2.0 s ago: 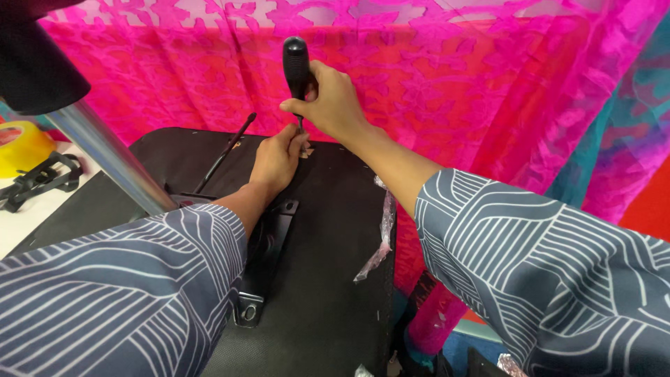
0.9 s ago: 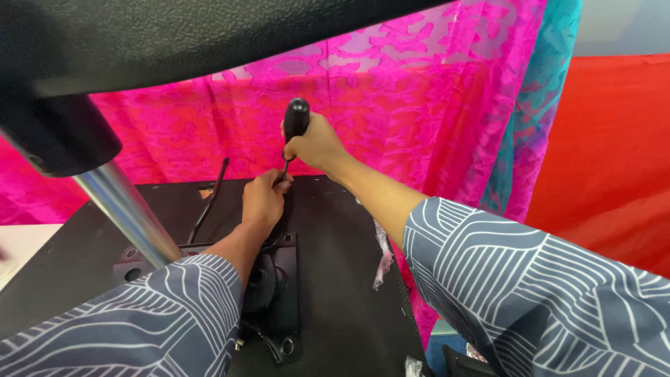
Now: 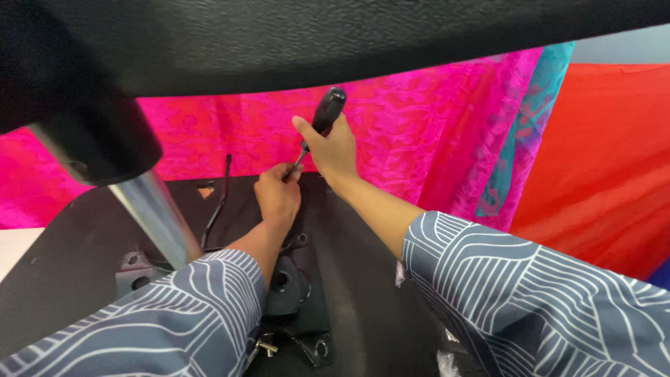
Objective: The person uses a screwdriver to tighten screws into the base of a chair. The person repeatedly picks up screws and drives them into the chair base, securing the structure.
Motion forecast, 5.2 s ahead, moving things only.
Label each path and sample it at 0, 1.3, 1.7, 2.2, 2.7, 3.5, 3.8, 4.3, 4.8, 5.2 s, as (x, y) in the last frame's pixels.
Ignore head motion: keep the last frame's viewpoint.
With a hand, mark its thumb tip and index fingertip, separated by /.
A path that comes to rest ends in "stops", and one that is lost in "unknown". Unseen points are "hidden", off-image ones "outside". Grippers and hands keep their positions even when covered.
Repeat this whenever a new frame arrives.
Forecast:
black-handled screwdriver: (319, 124) (280, 117) (288, 116) (299, 115) (302, 119) (289, 117) (291, 118) (287, 114) (296, 117) (277, 127)
left hand: (298, 168)/(293, 166) (283, 162)/(283, 165) (283, 167)/(282, 169) (294, 165)/(289, 164) (287, 165)/(282, 170) (288, 169)/(280, 171) (288, 168)/(284, 171) (287, 170)/(282, 157) (283, 177)/(289, 160) (291, 171)/(285, 171)
right hand: (298, 122)/(316, 125) (266, 130)/(281, 105) (271, 134)/(286, 113) (278, 123)/(295, 109) (286, 130)/(304, 115) (273, 130)/(289, 114) (281, 138)/(293, 109) (271, 134)/(290, 116) (274, 125)/(289, 124) (243, 133)/(265, 152)

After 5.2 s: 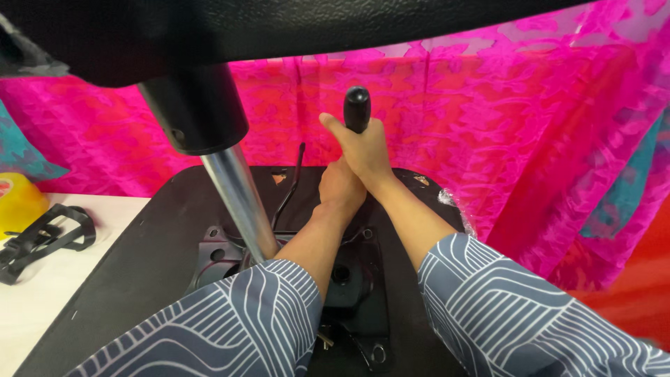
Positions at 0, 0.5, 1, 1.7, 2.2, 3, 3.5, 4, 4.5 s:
black-handled screwdriver: (357, 117) (341, 112) (368, 108) (380, 118) (358, 110) (373, 102) (351, 103) (357, 106) (369, 106)
left hand: (363, 164)/(356, 163) (364, 171)/(356, 157) (373, 169)/(357, 166) (366, 167)/(355, 166) (370, 160)/(355, 159) (372, 152)/(359, 154) (370, 146)/(356, 146) (371, 154)/(357, 156) (374, 151)/(361, 156)
right hand: (323, 122)/(342, 142) (321, 135)/(320, 138) (341, 110)/(366, 113) (345, 128)/(371, 129) (344, 126)/(350, 110) (361, 125)/(373, 105) (343, 126)/(359, 109) (336, 126)/(363, 107) (355, 129)/(372, 115)

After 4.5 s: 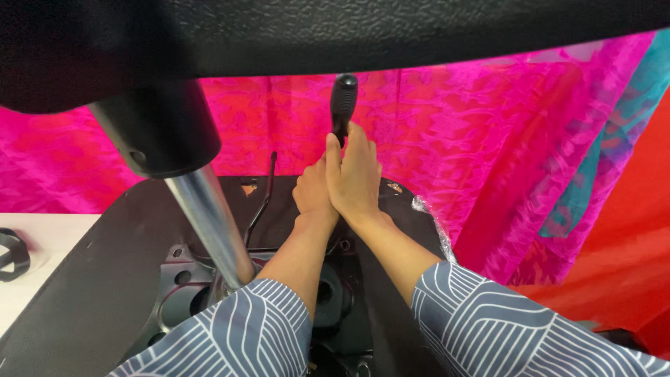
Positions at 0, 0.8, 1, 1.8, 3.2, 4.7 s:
black-handled screwdriver: (341, 113) (331, 113) (325, 109) (320, 108) (335, 109) (336, 115)
left hand: (347, 158)/(334, 163) (346, 161)/(325, 153) (343, 158)/(325, 153) (351, 153)/(323, 150) (333, 160)/(330, 159) (346, 148)/(328, 152)
right hand: (328, 138)/(344, 122) (320, 135)/(336, 120) (323, 134)/(330, 119) (316, 132)/(321, 119) (311, 136)/(329, 125) (312, 130)/(336, 120)

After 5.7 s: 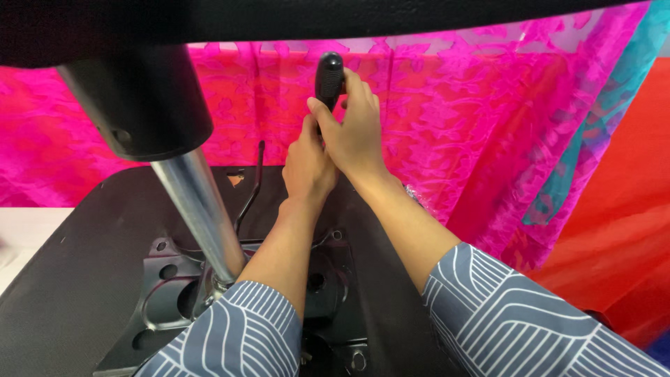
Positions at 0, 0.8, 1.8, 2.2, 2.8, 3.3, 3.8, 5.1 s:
black-handled screwdriver: (327, 94) (315, 95) (333, 94) (335, 95) (351, 95) (346, 99) (330, 102) (337, 88)
left hand: (335, 131)/(322, 123) (327, 122)/(315, 113) (329, 136)/(324, 117) (333, 131)/(315, 116) (344, 128)/(331, 119) (344, 132)/(337, 110) (343, 116)/(324, 98) (339, 119)/(324, 112)
right hand: (312, 104)/(333, 72) (306, 108)/(330, 75) (319, 100)/(341, 79) (319, 102)/(343, 64) (335, 103)/(365, 73) (331, 106)/(359, 77) (300, 102)/(318, 90) (325, 88)/(342, 53)

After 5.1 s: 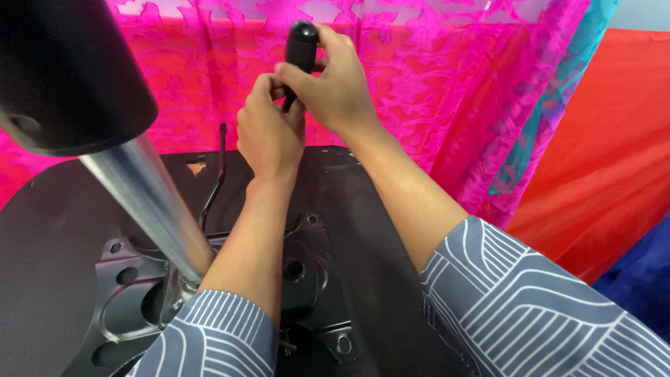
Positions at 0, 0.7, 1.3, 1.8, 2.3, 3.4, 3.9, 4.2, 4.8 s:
black-handled screwdriver: (298, 63) (289, 67) (279, 70) (290, 66) (291, 79) (298, 77) (294, 76) (300, 75) (322, 79)
left hand: (303, 99)/(285, 91) (302, 105)/(277, 94) (291, 114)/(274, 104) (295, 101)/(283, 83) (290, 103)/(278, 100) (296, 131)/(287, 136) (299, 138)/(290, 138) stops
right hand: (284, 63)/(302, 22) (272, 74)/(284, 30) (251, 81)/(269, 35) (273, 73)/(289, 36) (272, 104)/(290, 81) (287, 103)/(300, 65) (269, 104)/(292, 87) (279, 104)/(298, 89) (291, 96)/(312, 95)

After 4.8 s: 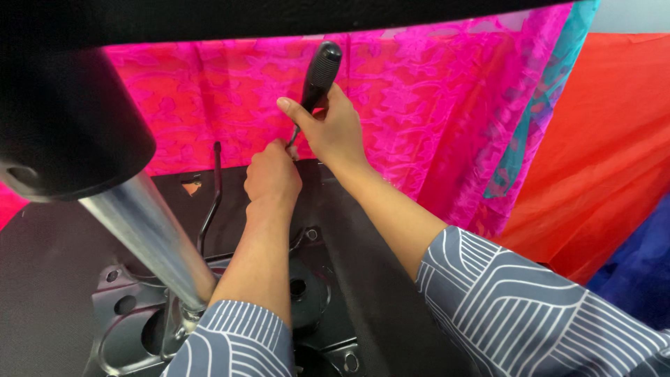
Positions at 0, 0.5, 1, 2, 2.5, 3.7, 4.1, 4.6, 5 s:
black-handled screwdriver: (315, 90) (316, 88) (279, 86) (263, 83) (276, 87) (293, 88) (292, 94) (284, 91) (291, 95)
left hand: (291, 150)/(288, 152) (288, 157)/(284, 159) (283, 169)/(273, 168) (297, 170)/(272, 172) (284, 161)/(274, 164) (290, 174)/(271, 175) (286, 175)/(275, 172) (279, 177)/(269, 172) (286, 176)/(271, 169)
right hand: (284, 108)/(305, 106) (294, 104)/(310, 80) (268, 106)/(279, 79) (259, 104)/(268, 74) (256, 113)/(287, 75) (274, 104)/(287, 93) (283, 101)/(288, 70) (270, 105)/(296, 75) (272, 100)/(302, 72)

